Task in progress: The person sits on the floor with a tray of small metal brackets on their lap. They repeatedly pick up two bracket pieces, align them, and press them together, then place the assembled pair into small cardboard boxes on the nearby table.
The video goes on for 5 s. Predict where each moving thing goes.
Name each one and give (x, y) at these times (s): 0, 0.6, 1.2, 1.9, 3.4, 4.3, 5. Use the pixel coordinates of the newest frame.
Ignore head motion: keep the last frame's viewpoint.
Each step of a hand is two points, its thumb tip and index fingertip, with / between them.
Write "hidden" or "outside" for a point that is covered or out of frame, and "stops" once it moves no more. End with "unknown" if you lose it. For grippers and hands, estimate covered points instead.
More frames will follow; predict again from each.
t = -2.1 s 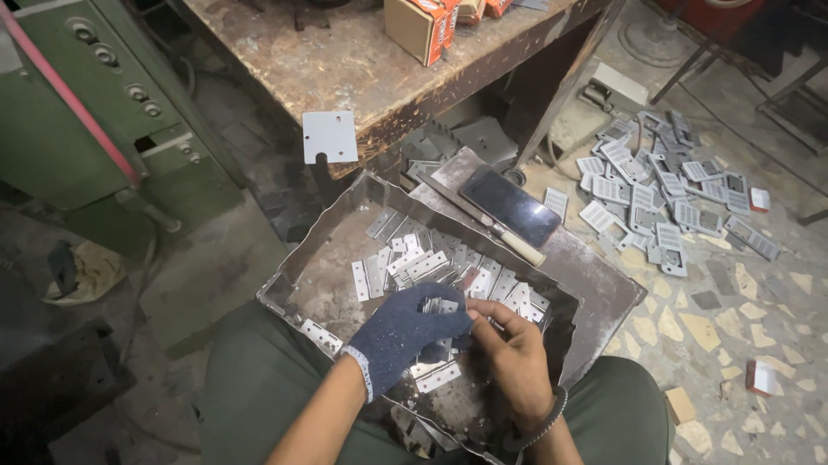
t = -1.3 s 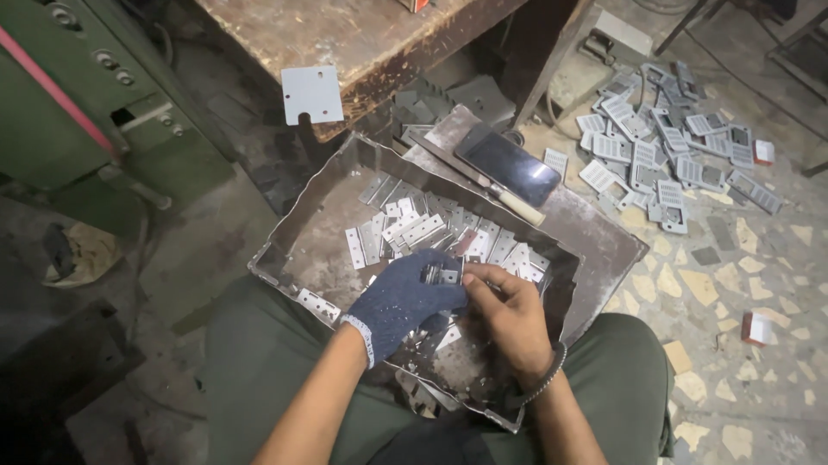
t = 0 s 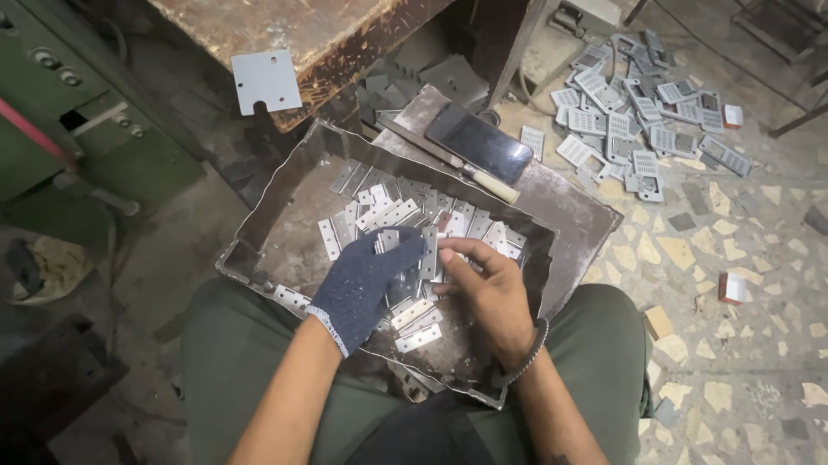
stack of small metal hinges: (399, 261) (407, 264) (418, 257) (397, 260) (373, 248) (387, 239) (394, 240)
small silver hinge: (430, 253) (438, 259) (445, 258) (449, 245) (403, 246) hidden hidden
left hand: (416, 246)/(420, 240) (429, 249)/(433, 245) (445, 270)/(446, 258) (407, 246)/(419, 236) (393, 262)/(399, 216) (407, 239)/(413, 229) (415, 245)/(416, 238)
right hand: (447, 258)/(438, 249) (449, 257)/(438, 250) (455, 262)/(445, 256) (464, 248)/(454, 251) (420, 250)/(419, 244) (427, 268)/(423, 255) (433, 272)/(426, 264)

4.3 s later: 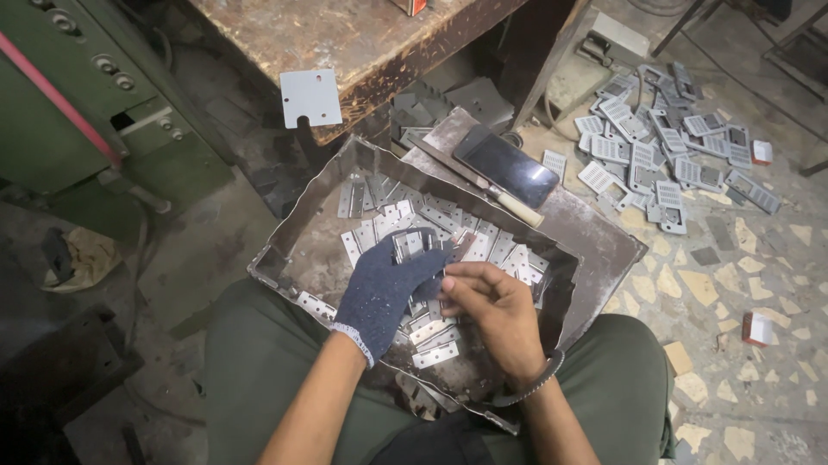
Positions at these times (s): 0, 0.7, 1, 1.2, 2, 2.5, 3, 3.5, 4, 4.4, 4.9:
stack of small metal hinges: (417, 253) (422, 254) (431, 261) (432, 261) (430, 264) (441, 270) (443, 272) (451, 278) (445, 272) (376, 254) (301, 244)
small silver hinge: hidden hidden hidden (460, 278) (461, 279) (466, 273) (464, 274) (470, 273) (473, 273) (475, 242) hidden
left hand: (436, 255)/(441, 245) (443, 261)/(444, 254) (452, 276)/(441, 257) (446, 271)/(446, 258) (442, 266)/(451, 261) (459, 282)/(461, 261) (462, 287)/(468, 268) (469, 300)/(464, 261) (464, 284)/(467, 264) (375, 225)/(384, 223) (283, 201)/(283, 185)
right hand: (452, 284)/(447, 271) (457, 289)/(450, 280) (458, 298)/(452, 278) (467, 295)/(468, 267) (470, 280)/(461, 272) (471, 284)/(467, 273) (473, 286)/(468, 273) (470, 289)/(468, 272) (480, 274)/(463, 274) (482, 238)/(480, 227) (427, 351)/(404, 330)

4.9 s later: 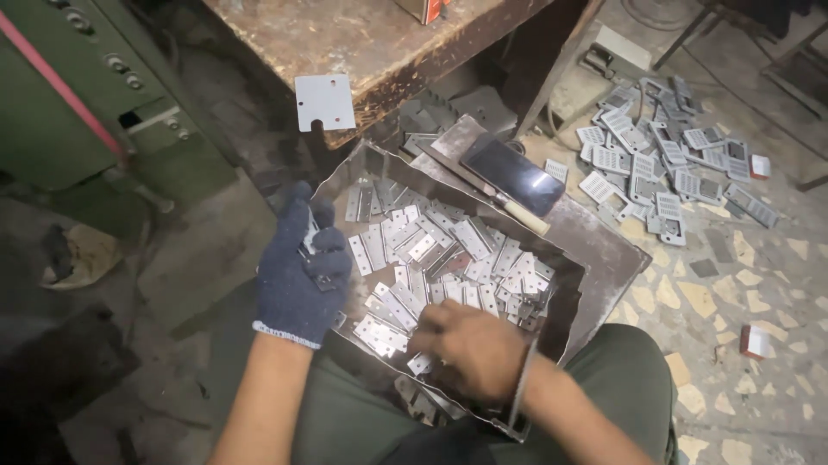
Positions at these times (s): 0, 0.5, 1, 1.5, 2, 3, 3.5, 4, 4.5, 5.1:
small bunch of silver hinges: hidden hidden hidden hidden (446, 302) (448, 278) (409, 308) (444, 294) (404, 328) (416, 317)
left hand: (298, 204)/(299, 188) (304, 209)/(315, 191) stops
right hand: (439, 357)/(417, 336) (444, 367)/(421, 342) (396, 348)/(386, 315) (408, 351)/(356, 318) (421, 330)/(426, 316) (424, 284)/(440, 276) (406, 325)/(412, 300) (437, 306)/(433, 285) (393, 341)/(392, 317) (413, 337)/(408, 324)

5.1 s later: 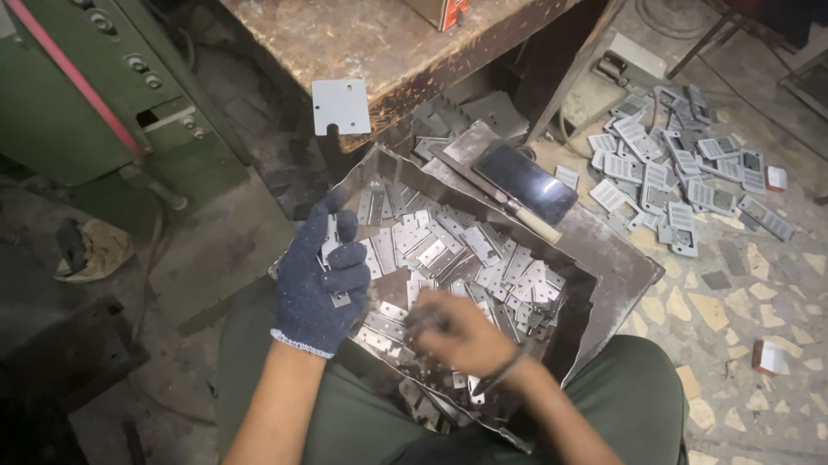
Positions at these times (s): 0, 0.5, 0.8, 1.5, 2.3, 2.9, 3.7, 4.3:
stack of small metal hinges: (333, 254) (333, 250) (332, 252) (333, 253) (328, 254) (324, 255) (316, 255) (317, 254)
small bunch of silver hinges: (427, 322) (498, 305) (495, 313) hidden hidden hidden (371, 296) (517, 254)
left hand: (316, 214)/(334, 196) (315, 211)/(337, 195) (315, 213)/(338, 197) (315, 213)/(337, 195) (313, 213)/(334, 194) (305, 217)/(327, 196) (291, 217)/(309, 195) (296, 216)/(318, 196)
right hand: (424, 342)/(418, 329) (485, 314)/(484, 307) (472, 319)/(474, 315) (492, 392)/(458, 362) (416, 359)/(433, 342) (361, 320)/(362, 301) (364, 329)/(347, 296) (497, 246)/(496, 243)

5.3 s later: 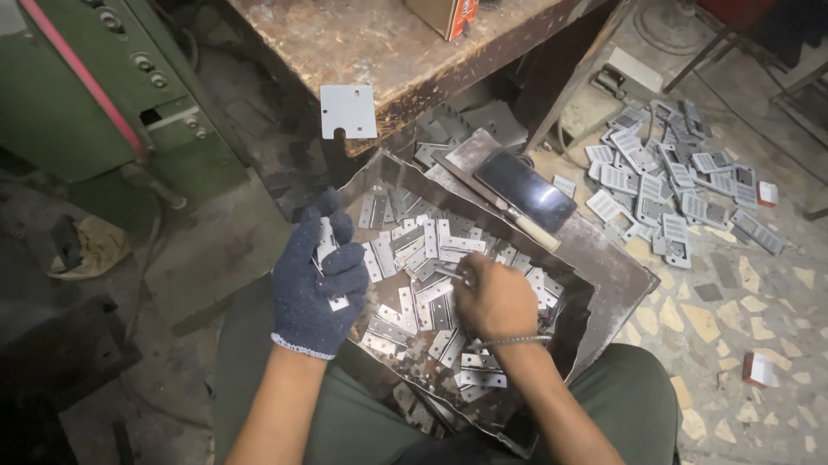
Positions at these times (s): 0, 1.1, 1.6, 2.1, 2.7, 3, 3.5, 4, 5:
stack of small metal hinges: (329, 257) (389, 273) (414, 288) (427, 310) (438, 318) (440, 307) (411, 278) (411, 291) (390, 279)
left hand: (311, 220)/(330, 201) (370, 236)/(388, 231) (404, 245)/(430, 246) (414, 267)/(435, 248) (452, 332)/(459, 295) (453, 325)/(462, 293) (441, 304)/(445, 265) (436, 313)/(445, 278) (385, 254)/(388, 233)
right hand: (458, 286)/(467, 272) (437, 270)/(446, 280) (427, 258)/(441, 237) (416, 350)/(424, 234) (426, 349)/(401, 264) (418, 335)/(409, 260) (437, 332)/(441, 236) (447, 264)/(439, 260) (446, 288)/(444, 265)

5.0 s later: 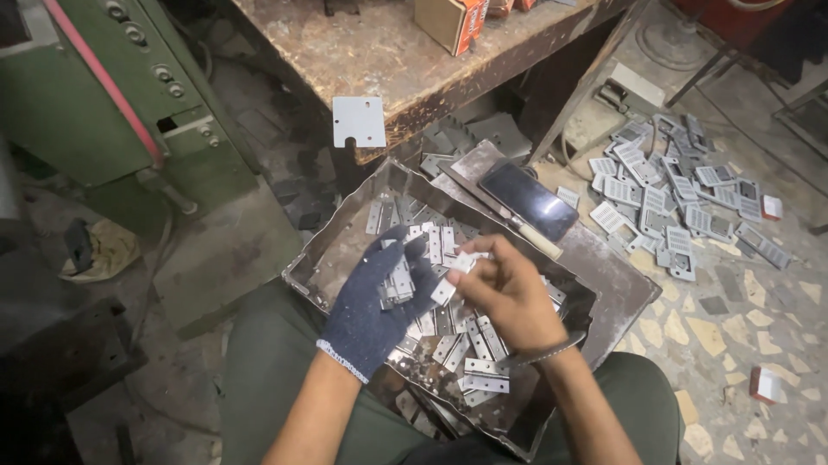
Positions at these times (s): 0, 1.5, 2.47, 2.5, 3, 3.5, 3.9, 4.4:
stack of small metal hinges: (396, 278) (417, 279) (429, 280) (429, 280) stops
left hand: (391, 253)/(394, 234) (435, 307)/(444, 271) (455, 284)/(455, 267) (456, 285)/(456, 267) (462, 288)/(462, 275) stops
right hand: (449, 287)/(447, 265) (426, 298)/(437, 234) (468, 274)/(461, 243) (468, 274)/(462, 244) (473, 276)/(467, 249) stops

